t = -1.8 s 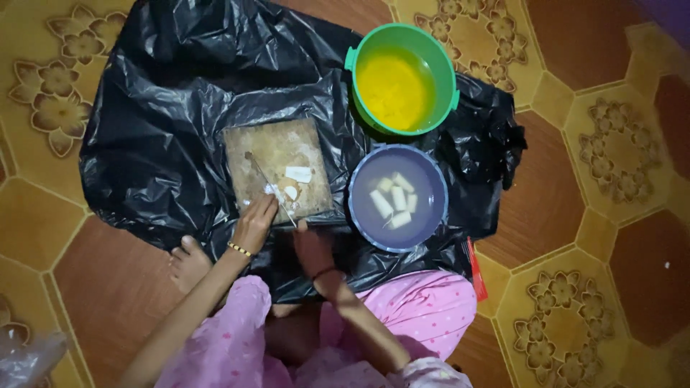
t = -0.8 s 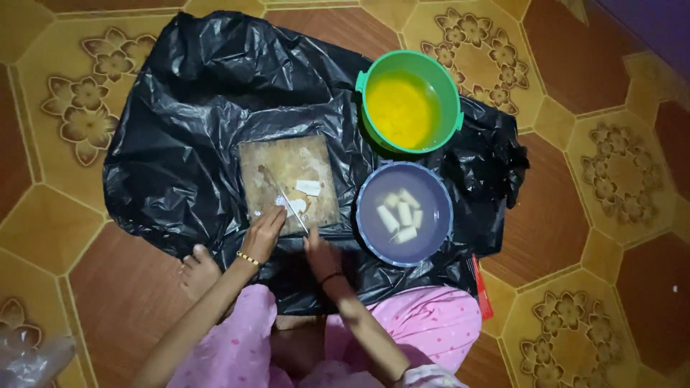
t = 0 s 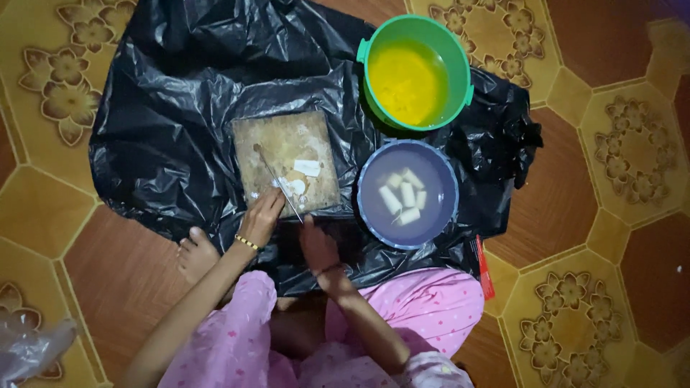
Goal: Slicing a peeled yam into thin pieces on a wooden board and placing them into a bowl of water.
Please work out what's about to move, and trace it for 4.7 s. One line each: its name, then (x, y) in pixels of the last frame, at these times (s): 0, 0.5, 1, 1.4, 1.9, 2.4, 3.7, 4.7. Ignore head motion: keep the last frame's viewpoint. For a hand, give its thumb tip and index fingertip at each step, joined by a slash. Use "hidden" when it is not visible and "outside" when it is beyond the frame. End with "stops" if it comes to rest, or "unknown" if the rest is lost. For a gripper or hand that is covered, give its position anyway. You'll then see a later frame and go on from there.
right hand: (302, 234)/(308, 225) (304, 229)/(313, 227) (300, 233)/(308, 222) (296, 223)/(300, 207) (294, 220)/(299, 210) (299, 220)/(305, 210) (293, 222)/(299, 213) (299, 221)/(305, 211)

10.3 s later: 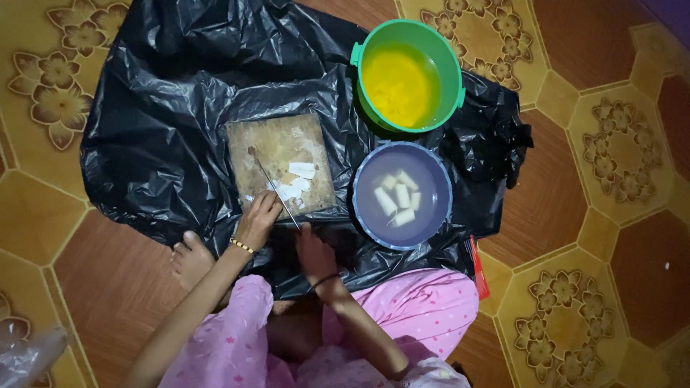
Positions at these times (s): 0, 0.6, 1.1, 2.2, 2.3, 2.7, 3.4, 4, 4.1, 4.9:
kitchen knife: (285, 206) (286, 203) (281, 202) (279, 191) (280, 190) (295, 193) (284, 206) (281, 198) stops
right hand: (297, 239)/(305, 232) (300, 234)/(305, 225) (292, 234)/(298, 221) (292, 226)/(299, 213) (295, 229)/(300, 213) (304, 227)/(311, 219) (297, 240)/(307, 230) (292, 229)/(299, 231) (296, 232)/(302, 231) (293, 230)/(299, 217)

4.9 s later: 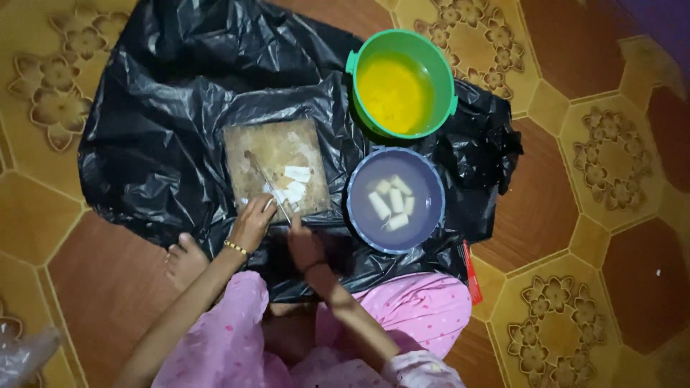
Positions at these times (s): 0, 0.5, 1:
right hand: (288, 233)/(295, 221) (293, 232)/(299, 223) (296, 242)/(305, 231)

